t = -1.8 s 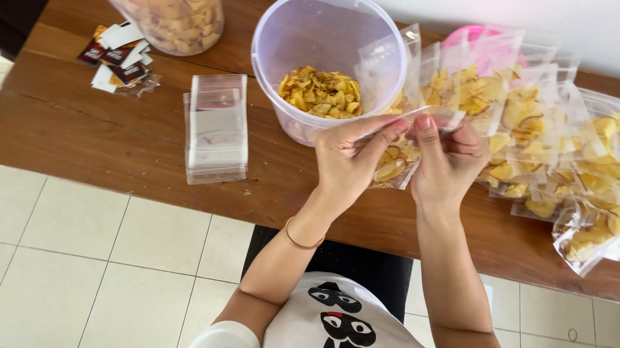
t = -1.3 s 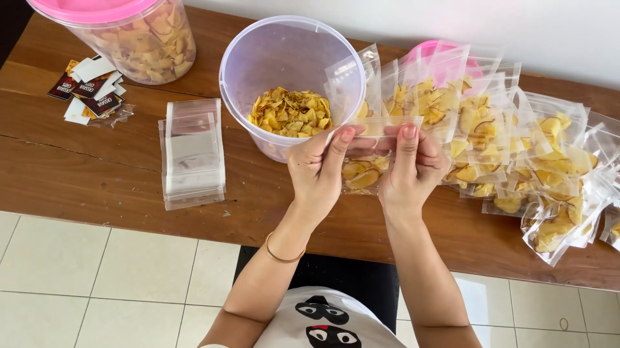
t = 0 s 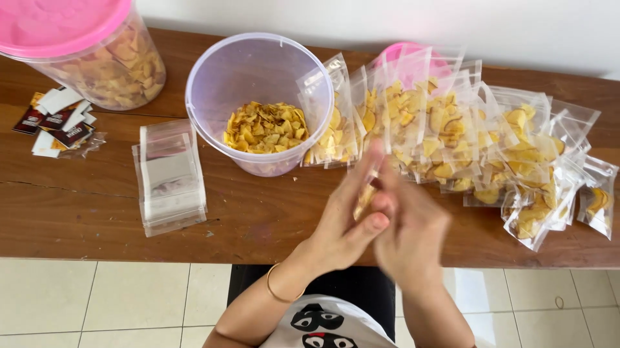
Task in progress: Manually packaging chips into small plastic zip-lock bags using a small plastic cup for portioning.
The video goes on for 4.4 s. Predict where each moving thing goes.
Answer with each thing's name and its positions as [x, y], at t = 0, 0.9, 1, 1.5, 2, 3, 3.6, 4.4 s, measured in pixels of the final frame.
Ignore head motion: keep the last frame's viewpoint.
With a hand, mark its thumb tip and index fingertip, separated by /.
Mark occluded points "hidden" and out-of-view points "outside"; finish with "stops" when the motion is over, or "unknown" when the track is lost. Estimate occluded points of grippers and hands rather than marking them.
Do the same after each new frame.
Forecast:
clear zip-lock bag of chips: [368, 193] [356, 192] [355, 192] [356, 186] [370, 186] [385, 108] [382, 108] [379, 110]
left hand: [382, 219]/[370, 146] [351, 171]/[352, 169] [347, 169]/[350, 168] [320, 157]/[346, 166] [311, 162]/[297, 135] [354, 162]/[347, 135] [360, 171]/[347, 139] [250, 208]/[247, 215]
right hand: [387, 192]/[379, 168] [360, 170]/[360, 168] [368, 169]/[361, 169] [396, 166]/[370, 165] [406, 197]/[389, 204] [401, 91]/[401, 81] [385, 106]/[395, 84] [402, 146]/[400, 159]

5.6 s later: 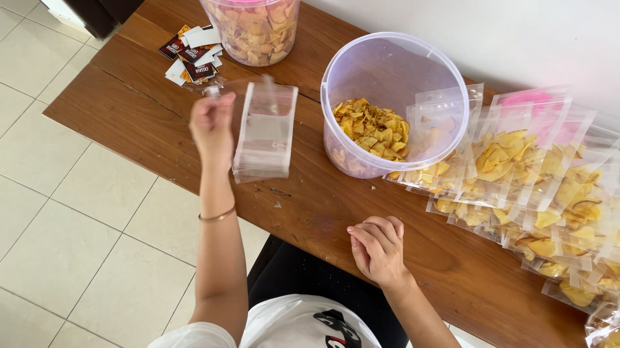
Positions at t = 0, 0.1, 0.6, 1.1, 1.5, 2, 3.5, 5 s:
clear zip-lock bag: [247, 121] [229, 113] [317, 156] [405, 228] [412, 227] [414, 227] [510, 236] [443, 232]
left hand: [227, 103]/[222, 103] [194, 106]/[193, 108] [252, 144]/[256, 144] [473, 335]/[418, 290] [454, 318]/[407, 272] [452, 314]/[410, 271] [507, 319]/[476, 301] [408, 225]/[446, 200]
right hand: [354, 233]/[350, 231] [358, 230]/[353, 228] [409, 240]/[390, 189] [451, 264]/[455, 223] [437, 286]/[435, 245] [437, 283]/[436, 246] [505, 277]/[528, 256] [464, 241]/[446, 247]

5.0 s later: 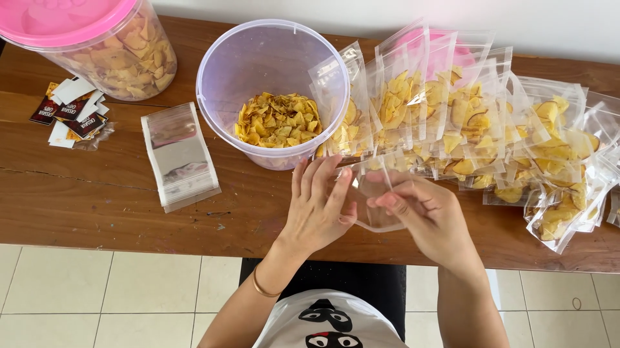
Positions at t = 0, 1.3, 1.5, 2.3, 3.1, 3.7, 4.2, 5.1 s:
clear zip-lock bag: [368, 193] [310, 199] [325, 201] [294, 212] [228, 211] [237, 190] [251, 194] [262, 205]
left hand: [344, 197]/[355, 165] [373, 208]/[367, 190] [357, 200]/[363, 193] [345, 221]/[339, 199] [277, 219]/[248, 180] [286, 199]/[257, 160] [302, 184]/[258, 148] [314, 209]/[278, 168]
right hand: [379, 197]/[370, 208] [352, 247]/[347, 231] [345, 260]/[345, 188] [334, 281]/[320, 216] [285, 91]/[286, 102] [279, 95]/[285, 100] [299, 165]/[307, 167] [309, 95]/[312, 105]

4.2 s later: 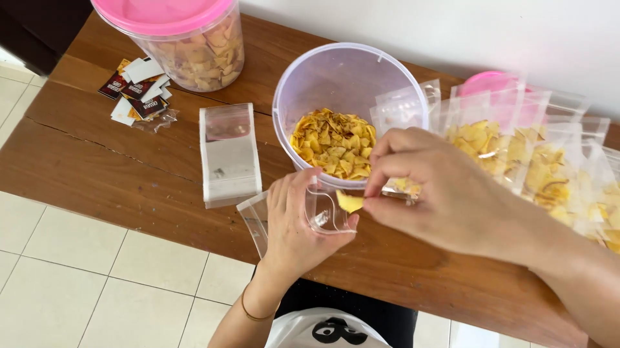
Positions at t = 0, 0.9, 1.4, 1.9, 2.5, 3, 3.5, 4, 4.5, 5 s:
clear zip-lock bag: [302, 217] [310, 230] [308, 227] [313, 236] [324, 236] [314, 235] [311, 224] [325, 225] [335, 241] [326, 244]
left hand: [354, 217]/[321, 174] [361, 246]/[334, 197] [360, 242]/[335, 196] [366, 241]/[335, 195] [378, 237]/[341, 196] [368, 241]/[340, 199] [362, 230]/[334, 189] [374, 236]/[337, 191] [388, 244]/[352, 203] [378, 260]/[353, 212]
right hand: [365, 204]/[371, 206] [367, 119]/[368, 130] [362, 123]/[365, 130] [377, 173]/[377, 167] [363, 238]/[360, 228] [358, 135]/[367, 135] [344, 141]/[353, 140] [372, 210]/[365, 215] [371, 248]/[363, 225] [385, 110]/[384, 122]

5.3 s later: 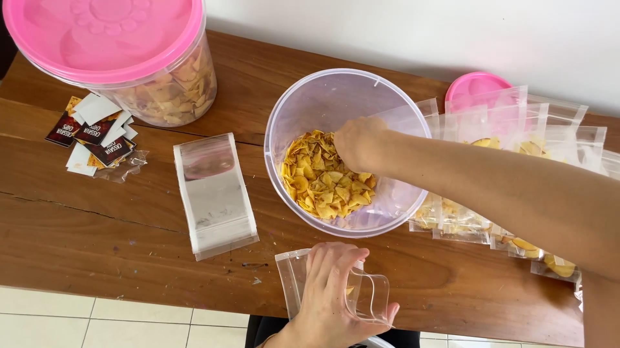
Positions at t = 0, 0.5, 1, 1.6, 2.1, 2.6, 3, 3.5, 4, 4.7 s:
clear zip-lock bag: [335, 288] [330, 284] [331, 278] [350, 287] [361, 302] [372, 308] [398, 322] [434, 300] [455, 326] [435, 294]
pinch of yellow chips: hidden hidden [343, 160] [402, 287] [415, 293] [408, 308] [425, 332] hidden hidden hidden
left hand: [394, 302]/[364, 253] [389, 297]/[360, 249] [387, 285]/[353, 243] [404, 285]/[363, 244] [423, 289]/[388, 259] [444, 301]/[391, 256] [455, 307]/[409, 276] [419, 285]/[383, 256] [437, 314]/[446, 298] [446, 280]/[440, 268]
right hand: [359, 157]/[366, 164] [360, 156]/[366, 164] [345, 169]/[352, 162] [408, 297]/[396, 285] [413, 299]/[406, 292] [456, 342]/[407, 301] outside/[424, 332] [492, 330]/[466, 301] [482, 325]/[475, 318] [463, 264]/[462, 252]

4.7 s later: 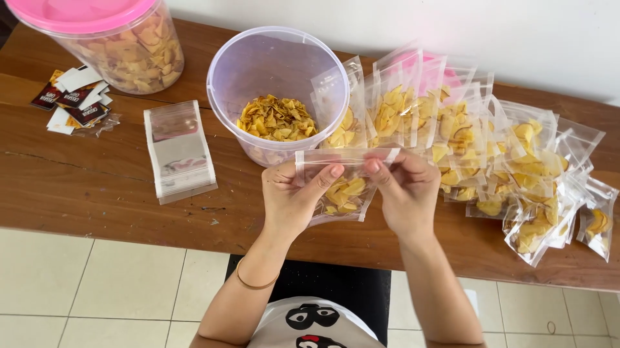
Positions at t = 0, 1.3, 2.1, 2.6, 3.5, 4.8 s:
clear zip-lock bag: [343, 186] [351, 182] [356, 184] [355, 186] [361, 182] [354, 199]
left hand: [344, 164]/[342, 159] [354, 163]/[352, 159] [354, 171]/[357, 170] [351, 171]/[350, 171] [343, 167]/[347, 174] [359, 179]/[356, 174]
right hand: [365, 161]/[367, 155] [387, 164]/[370, 166] [364, 170]/[366, 170] [362, 172]/[364, 173] [375, 174]/[373, 176] [365, 179]/[368, 177]

